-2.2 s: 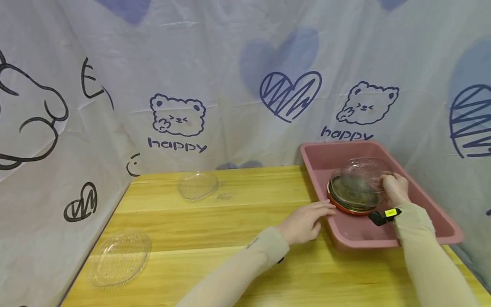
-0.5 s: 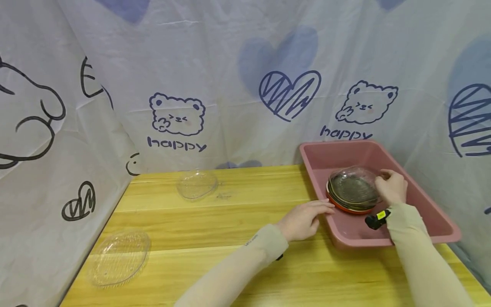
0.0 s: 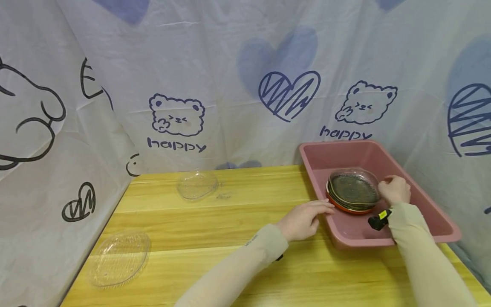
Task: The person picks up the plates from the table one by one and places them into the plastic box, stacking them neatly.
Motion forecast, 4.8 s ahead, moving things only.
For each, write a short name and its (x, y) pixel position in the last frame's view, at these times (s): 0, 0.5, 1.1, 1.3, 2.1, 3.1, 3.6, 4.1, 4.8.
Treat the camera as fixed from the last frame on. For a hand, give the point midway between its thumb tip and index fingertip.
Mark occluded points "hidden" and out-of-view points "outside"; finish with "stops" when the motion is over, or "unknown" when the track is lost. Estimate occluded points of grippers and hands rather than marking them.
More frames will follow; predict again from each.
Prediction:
left hand: (319, 210) (319, 211) (320, 211) (320, 211) (320, 211) (290, 203) (253, 195) (219, 189) (201, 190)
right hand: (375, 179) (371, 183) (370, 187) (371, 186) (371, 186) (368, 168) (337, 158) (287, 164) (254, 191)

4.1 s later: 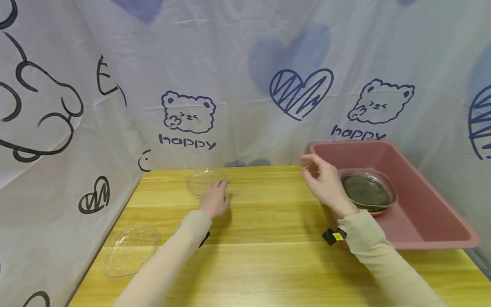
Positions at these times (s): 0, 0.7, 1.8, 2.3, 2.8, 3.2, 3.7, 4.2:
clear plastic plate: (206, 181) (207, 181) (210, 187) (219, 197) (222, 202) (222, 202) stops
left hand: (228, 186) (210, 187) (219, 197) (232, 202) (214, 189) (208, 193) (206, 190) (205, 189)
right hand: (297, 164) (263, 189) (261, 198) (259, 200) (256, 202) stops

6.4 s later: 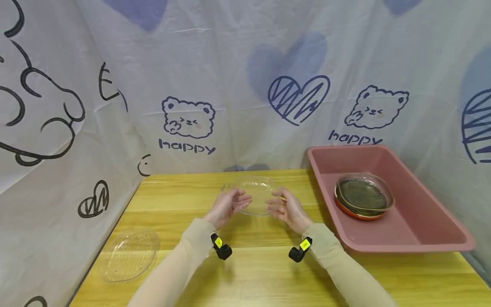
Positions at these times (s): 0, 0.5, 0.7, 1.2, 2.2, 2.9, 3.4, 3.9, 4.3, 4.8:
clear plastic plate: (256, 196) (257, 198) (257, 198) (258, 197) (286, 171) (332, 164) (353, 169) (359, 172) (364, 177) (366, 182)
left hand: (242, 189) (245, 192) (246, 192) (242, 187) (258, 179) (290, 175) (319, 192) (335, 214) stops
right hand: (272, 189) (268, 195) (269, 195) (272, 192) (298, 169) (338, 162) (360, 167) (364, 169) (369, 171) (374, 172)

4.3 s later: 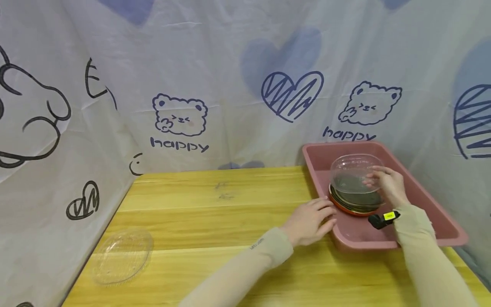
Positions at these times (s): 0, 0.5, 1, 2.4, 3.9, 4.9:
clear plastic plate: (357, 174) (360, 178) (359, 181) (359, 187) stops
left hand: (330, 212) (329, 213) (329, 212) (329, 212) (329, 213) (263, 192)
right hand: (362, 168) (368, 169) (368, 170) (376, 183) (372, 180) (319, 162)

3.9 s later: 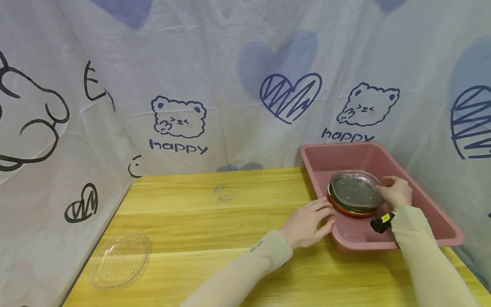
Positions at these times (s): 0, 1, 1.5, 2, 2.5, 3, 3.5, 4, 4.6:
clear plastic plate: (122, 260) (122, 260) (122, 260) (122, 260) (126, 258) (143, 253) (165, 236) (170, 232) (180, 226)
left hand: (328, 214) (262, 194) (201, 197) unknown
right hand: (371, 181) (318, 163) (272, 172) (235, 202) (231, 209) (232, 212) (227, 215) stops

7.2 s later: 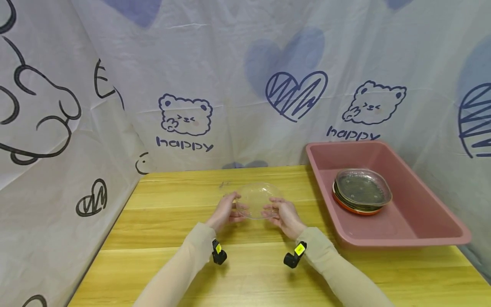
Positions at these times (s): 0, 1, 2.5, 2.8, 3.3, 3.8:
clear plastic plate: (258, 200) (258, 195) (358, 161) (364, 164) (368, 170) (367, 174)
left hand: (239, 193) (234, 185) (316, 193) (325, 201) (324, 205) (322, 205)
right hand: (268, 198) (269, 192) (361, 164) (365, 166) (375, 166) (377, 168)

